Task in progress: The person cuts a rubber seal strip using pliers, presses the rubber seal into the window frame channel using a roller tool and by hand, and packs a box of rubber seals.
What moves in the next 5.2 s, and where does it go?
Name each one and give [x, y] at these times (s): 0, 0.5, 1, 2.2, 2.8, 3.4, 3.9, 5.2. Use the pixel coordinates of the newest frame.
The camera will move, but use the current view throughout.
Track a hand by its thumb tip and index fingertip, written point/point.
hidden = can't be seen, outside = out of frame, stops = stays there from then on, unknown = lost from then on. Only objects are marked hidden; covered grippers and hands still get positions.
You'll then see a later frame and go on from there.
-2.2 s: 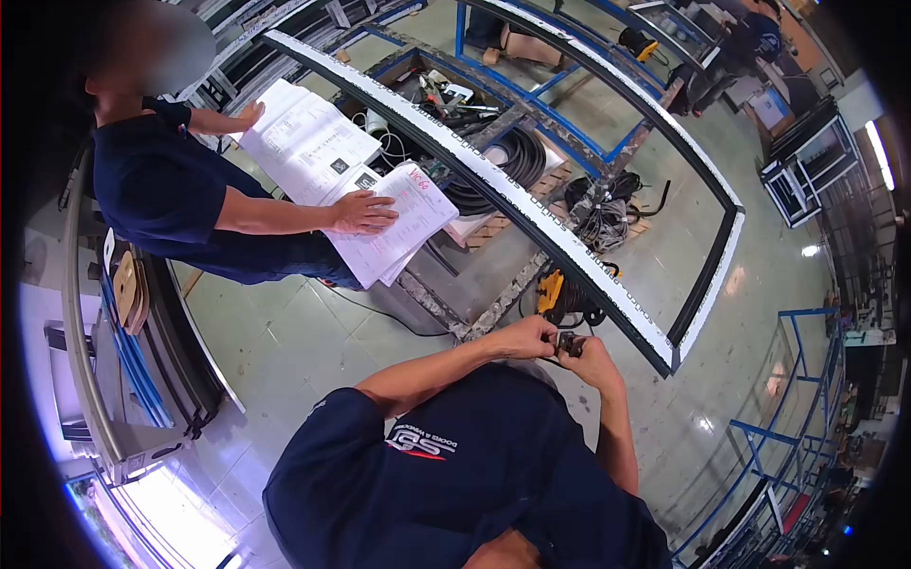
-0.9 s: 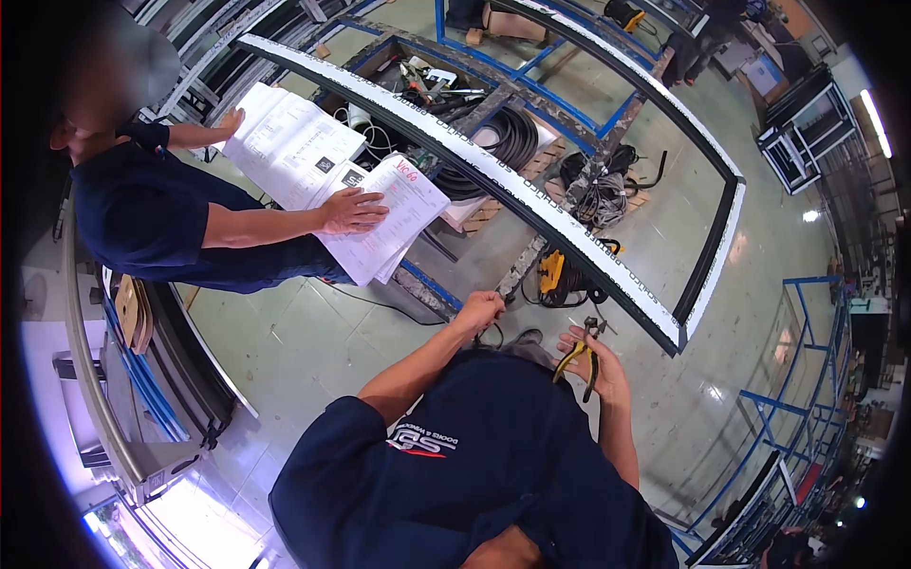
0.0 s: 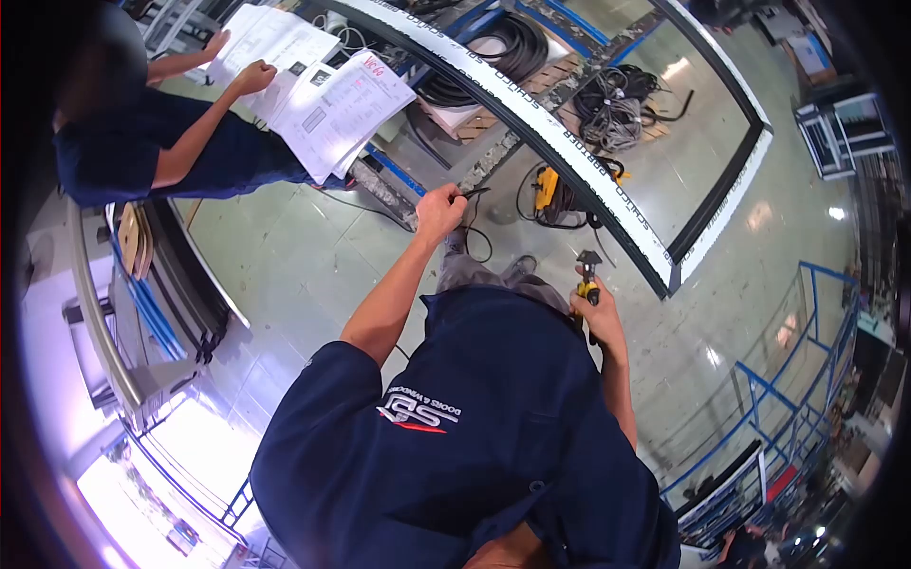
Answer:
yellow-handled cutting pliers: [588, 287] [622, 281] [625, 244] [517, 109] [447, 190] [395, 259] [369, 283] [514, 136]
black rubber seal strip: [474, 199] [483, 196] [485, 196] [271, 227] [363, 274] [363, 234] [343, 246] [260, 281]
left hand: [461, 201]/[460, 199] [462, 201]/[459, 198] [463, 200]/[458, 196] [197, 317]/[198, 313] [360, 292]/[364, 291] [377, 278]/[381, 279] [366, 286]/[367, 291] [171, 422]/[173, 421]
right hand: [576, 297]/[579, 271] [612, 287]/[613, 257] [620, 250]/[614, 220] [514, 131]/[497, 99] [437, 196]/[434, 192] [393, 267]/[381, 251] [368, 298]/[358, 279] [517, 157]/[496, 131]

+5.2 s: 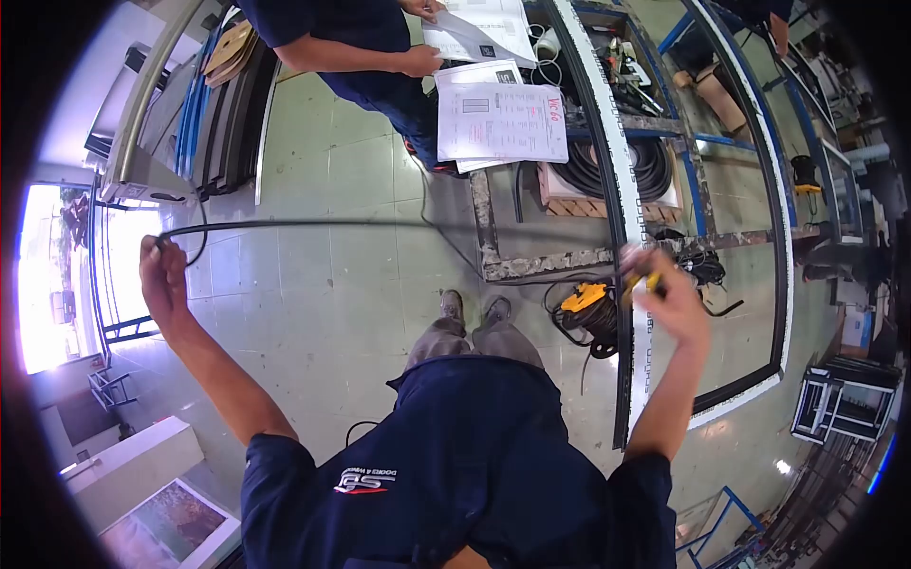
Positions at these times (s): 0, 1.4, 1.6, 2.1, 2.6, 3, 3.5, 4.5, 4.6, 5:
yellow-handled cutting pliers: [645, 282] [546, 294] [531, 331] [518, 349] [512, 354] [496, 363] [502, 307] [499, 302] stops
black rubber seal strip: [384, 223] [494, 255] [504, 224] [498, 255] [506, 240] [495, 259] [487, 266] stops
left hand: [158, 249]/[159, 248] [481, 271]/[479, 272] [481, 275]/[479, 278] [480, 275]/[479, 278] [480, 278]/[478, 280] [477, 279]/[475, 282] stops
right hand: [636, 297]/[635, 267] [541, 298]/[534, 283] [527, 336]/[518, 327] [508, 363]/[513, 342] [512, 359]/[507, 345] [498, 376]/[485, 360] [496, 324]/[492, 313] [490, 312]/[494, 300] stops

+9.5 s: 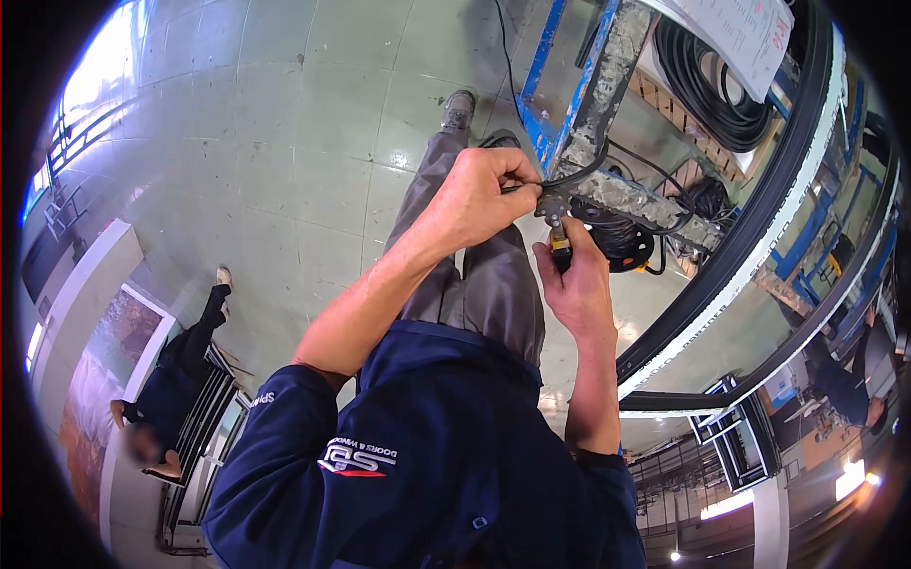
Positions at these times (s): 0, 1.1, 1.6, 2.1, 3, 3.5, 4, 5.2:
yellow-handled cutting pliers: [558, 236] [556, 235] [560, 235] [581, 258] hidden hidden hidden hidden
black rubber seal strip: [572, 178] hidden [579, 176] [593, 190] [702, 128] [880, 222] hidden hidden
right hand: [543, 243]/[557, 223] [537, 247]/[548, 223] [542, 246]/[554, 225] [564, 270]/[576, 256] [851, 160]/[846, 157] unknown

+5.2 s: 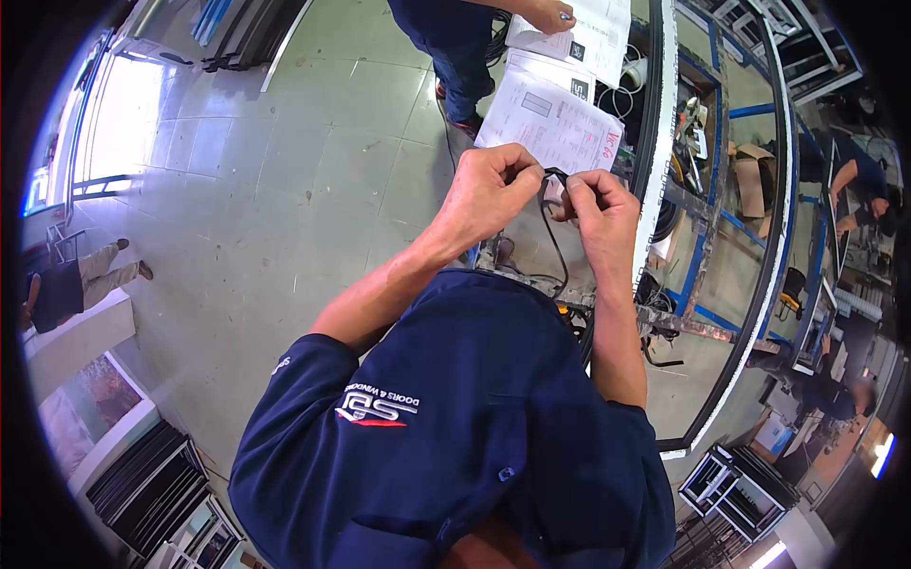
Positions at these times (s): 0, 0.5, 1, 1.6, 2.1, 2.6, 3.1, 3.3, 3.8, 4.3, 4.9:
black rubber seal strip: [554, 174] [552, 157] [553, 155] [543, 165] [539, 180] [543, 192] [566, 193] [579, 199] [608, 211] [599, 195] [581, 212]
left hand: [535, 171]/[534, 180] [538, 167]/[546, 165] [542, 164]/[548, 164] [537, 171]/[539, 167] [533, 174]/[536, 178] [530, 184]/[526, 197] [547, 191]/[555, 192] [558, 196]/[566, 195] [587, 205]/[591, 206] [576, 195]/[576, 193] [567, 211]/[582, 212]
right hand: [572, 180]/[567, 188] [570, 166]/[560, 171] [561, 167]/[560, 164] [549, 170]/[548, 168] [551, 166]/[538, 173] [563, 199]/[555, 199] [586, 194]/[576, 196] [593, 208]/[588, 204] [622, 225]/[620, 215] [610, 222]/[607, 218] [590, 226]/[592, 224]

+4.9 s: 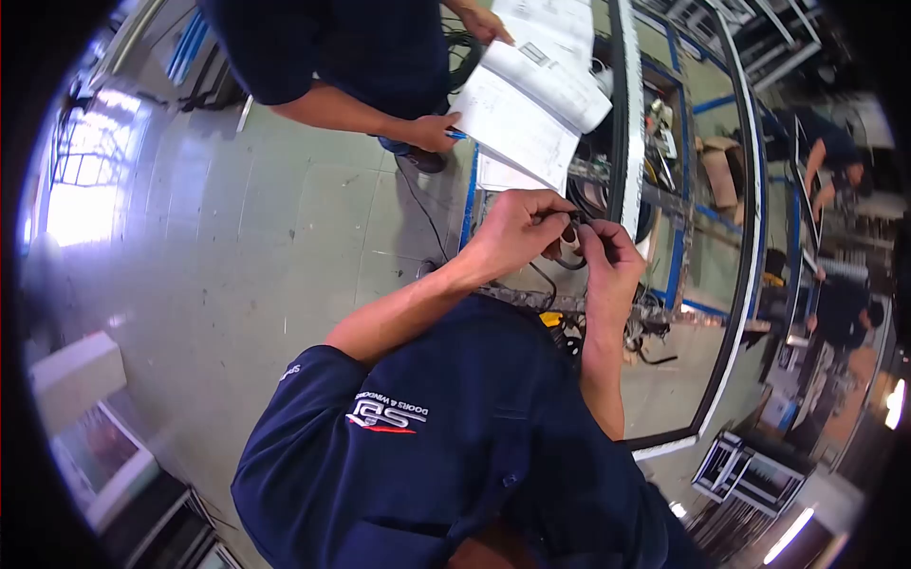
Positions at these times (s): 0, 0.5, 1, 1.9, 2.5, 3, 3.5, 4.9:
black rubber seal strip: [575, 218] [571, 344] [585, 465] [555, 513] [549, 518] [534, 503] [543, 485] [563, 474]
left hand: [563, 218]/[576, 217] [567, 343]/[564, 339] [589, 471]/[599, 461] [542, 504]/[538, 502] [539, 521]/[537, 518] [533, 506]/[529, 506] [536, 482]/[539, 482] [542, 471]/[543, 472]
right hand: [584, 229]/[585, 227] [568, 352]/[571, 345] [573, 472]/[572, 465] [579, 527]/[576, 517] [564, 516]/[566, 509] [538, 505]/[533, 502] [548, 491]/[549, 487] [584, 479]/[587, 473]

